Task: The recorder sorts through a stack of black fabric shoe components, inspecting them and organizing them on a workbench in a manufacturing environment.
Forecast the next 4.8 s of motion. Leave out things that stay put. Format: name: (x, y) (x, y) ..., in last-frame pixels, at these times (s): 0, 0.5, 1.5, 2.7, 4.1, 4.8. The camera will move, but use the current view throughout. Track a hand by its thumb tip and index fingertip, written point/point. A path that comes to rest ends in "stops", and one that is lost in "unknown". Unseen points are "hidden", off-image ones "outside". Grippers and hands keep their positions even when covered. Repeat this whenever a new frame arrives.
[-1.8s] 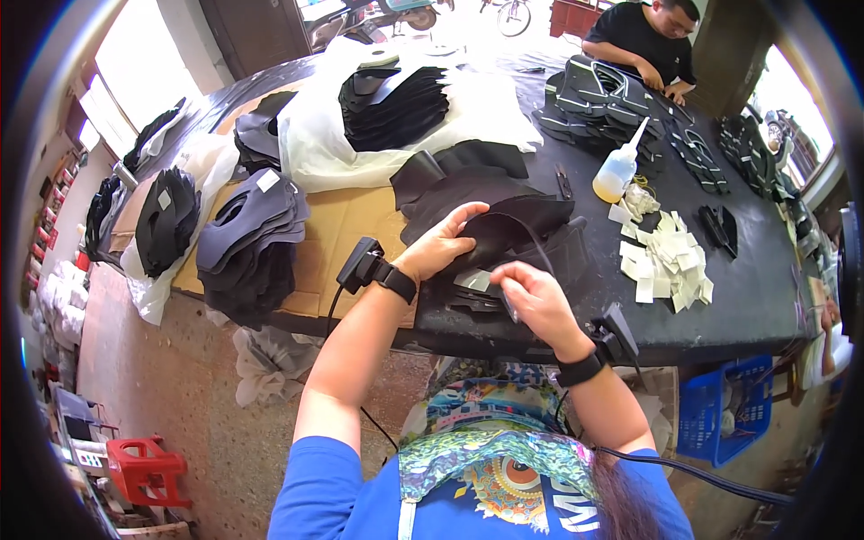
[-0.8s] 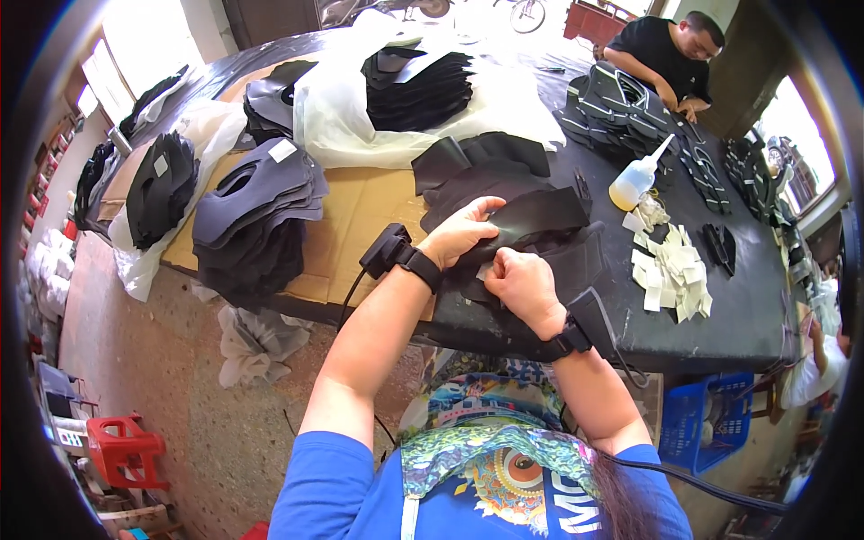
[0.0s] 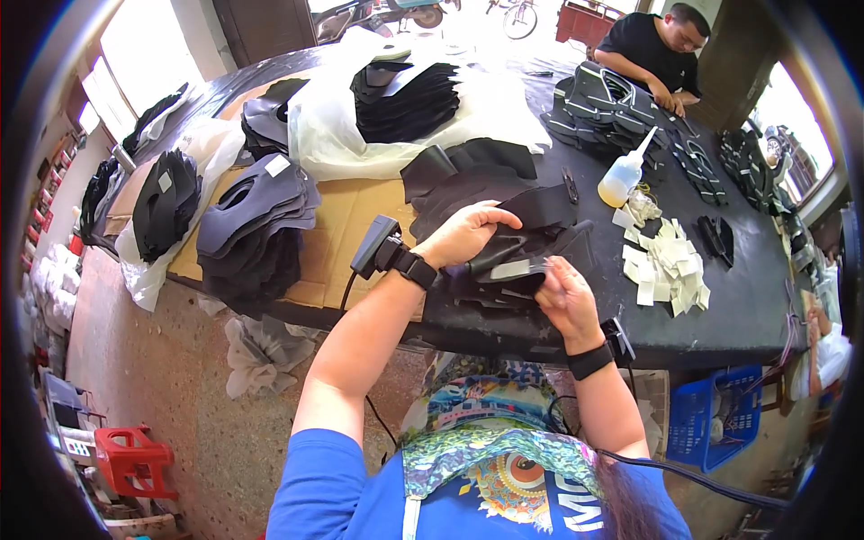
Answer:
bundle of black fabric shoe uppers: (513, 238) (538, 252) (371, 317) (221, 408) (444, 393) (253, 366)
bunch of clear backing film: (543, 267) (572, 280) (625, 304) hidden hidden hidden
left hand: (491, 227)/(514, 223) (531, 272)/(545, 244) (314, 261)/(353, 199) (157, 366)/(163, 326) (380, 403)/(413, 416) (210, 406)/(214, 351)
right hand: (557, 259)/(555, 267) (543, 265)/(538, 273) (636, 301)/(630, 303) (530, 357)/(515, 355) (464, 366)/(435, 354) (274, 307)/(258, 278)

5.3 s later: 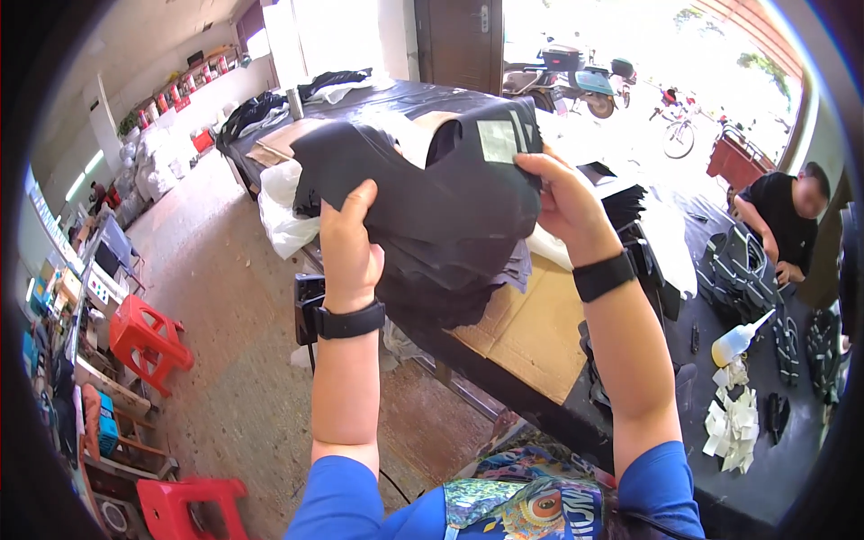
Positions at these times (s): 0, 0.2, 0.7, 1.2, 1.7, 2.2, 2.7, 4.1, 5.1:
bundle of black fabric shoe uppers: (425, 196) (443, 193) (451, 227) stops
left hand: (370, 185)/(373, 156) (398, 202)/(386, 180) (548, 355)/(558, 328) (599, 385)/(618, 354) (590, 378)/(615, 351) (590, 374)/(615, 355) (597, 373)/(606, 365) (610, 407)/(634, 388) (607, 406)/(638, 382)
right hand: (522, 163)/(505, 147) (515, 185)/(510, 175) (654, 384)/(657, 375) (602, 378)/(611, 376) (610, 377)/(612, 374) (610, 373)/(616, 372) (666, 409)/(664, 404) (627, 406)/(632, 402) (624, 405)/(633, 401)

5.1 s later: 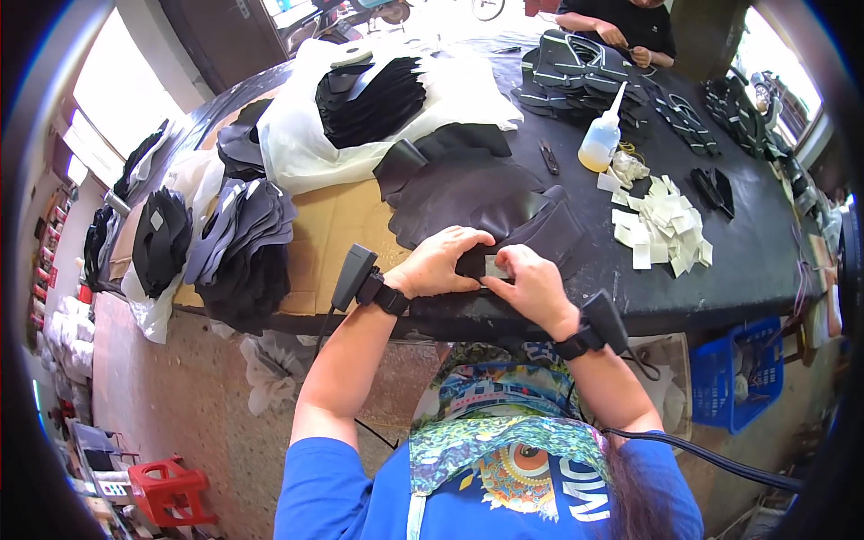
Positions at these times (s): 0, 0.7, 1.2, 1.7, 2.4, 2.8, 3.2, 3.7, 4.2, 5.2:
stack of black fabric shoe uppers: (506, 236) (502, 224) (501, 224) (497, 224) (504, 223) (503, 225) (506, 228) (503, 217) (501, 219) (506, 229)
bunch of clear backing film: hidden (532, 305) hidden hidden hidden hidden (574, 246) hidden hidden (576, 276)
left hand: (474, 285)/(491, 242) (471, 243)/(485, 211) (469, 240)/(469, 228) (469, 255)/(479, 247) (465, 252)/(480, 243) unknown
right hand: (492, 274)/(503, 263) (524, 279)/(524, 273) (477, 271)/(484, 264) (478, 271)/(487, 261) (478, 270)/(485, 257) (468, 275)/(482, 265) (587, 236)/(583, 238) (471, 262)/(481, 259) (479, 257)/(487, 251) (584, 248)/(584, 254)

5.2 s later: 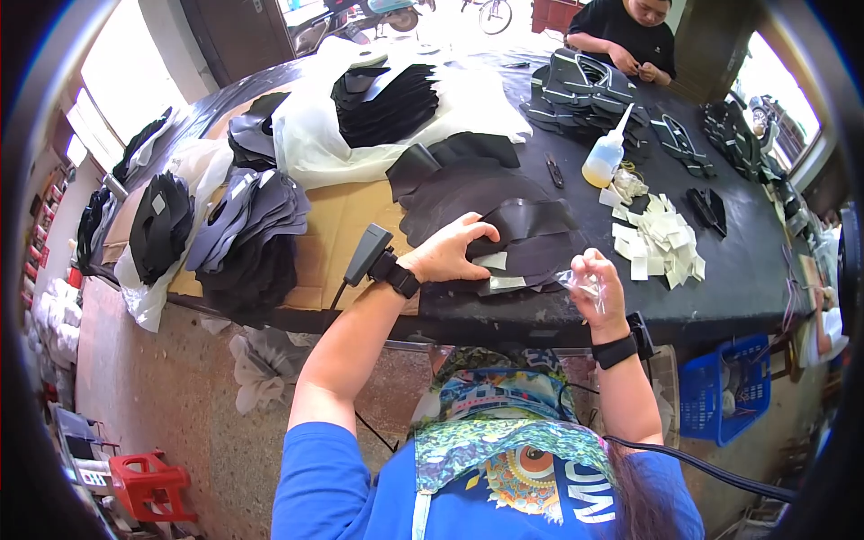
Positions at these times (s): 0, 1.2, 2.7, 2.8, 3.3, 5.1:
bunch of clear backing film: (581, 283) hidden (534, 268) (541, 271) hidden (566, 269)
left hand: (484, 274)/(495, 243) (480, 286)/(493, 255) (485, 292)/(495, 258) (488, 289)/(496, 258) (487, 250)/(516, 236) (496, 278)/(504, 254)
right hand: (589, 257)/(589, 264) (500, 282)/(505, 275) (531, 269)/(538, 271) (544, 267)/(549, 272) (542, 282)/(549, 281) (579, 260)/(578, 262)

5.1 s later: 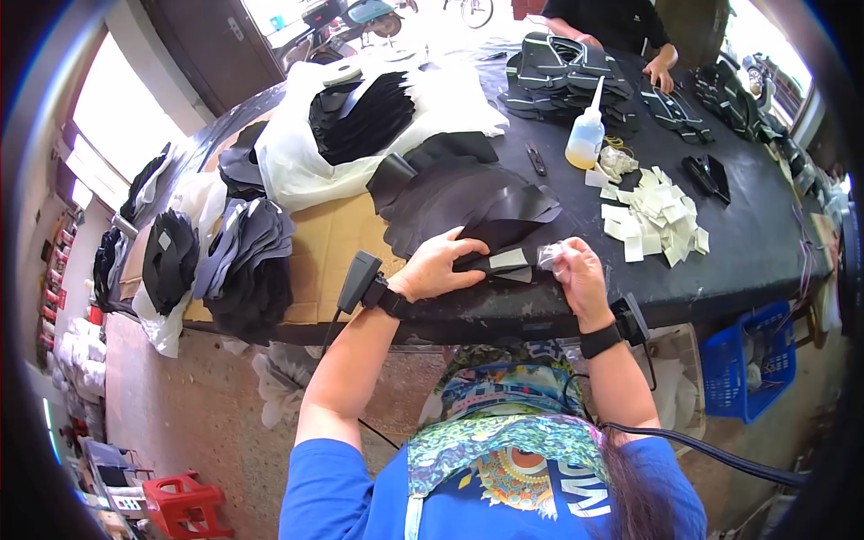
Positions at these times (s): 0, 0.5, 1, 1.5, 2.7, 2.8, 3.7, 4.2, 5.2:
left hand: (478, 274)/(484, 249) (464, 243)/(474, 237) (472, 259)/(477, 239) (471, 257)/(477, 238) (473, 276)/(478, 243) (473, 274)/(479, 242) (455, 227)/(458, 223) (463, 243)/(470, 233) (461, 243)/(467, 231)
right hand: (564, 246)/(562, 249) (501, 258)/(501, 253) (486, 264)/(493, 260) (492, 258)/(497, 250) (533, 225)/(548, 223) (534, 228)/(545, 228) (465, 261)/(474, 257) (466, 262)/(476, 257) (469, 255)/(476, 253)

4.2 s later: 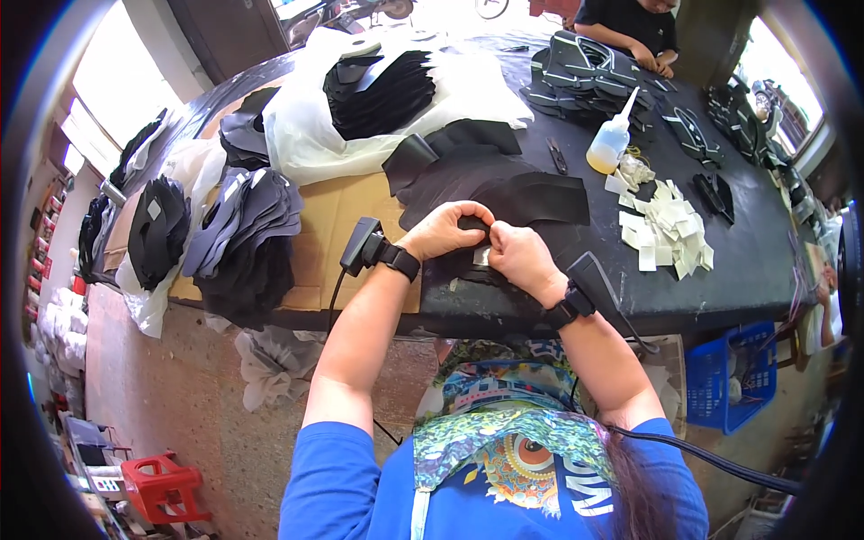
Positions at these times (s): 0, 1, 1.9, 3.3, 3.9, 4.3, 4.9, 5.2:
bunch of clear backing film: hidden hidden (569, 251) hidden hidden (530, 246) (573, 306) hidden
left hand: (485, 237)/(493, 227) (482, 236)/(489, 225) (491, 262)/(495, 236) (477, 219)/(488, 212) (476, 218)/(485, 210) (477, 218)/(489, 210) (500, 265)/(505, 249) (493, 223)/(502, 215)
right hand: (485, 257)/(496, 252) (489, 250)/(496, 248) (581, 233)/(576, 237) (475, 254)/(492, 250) (460, 255)/(476, 251) (542, 214)/(537, 226) (563, 272)/(563, 273) (525, 269)/(536, 266)

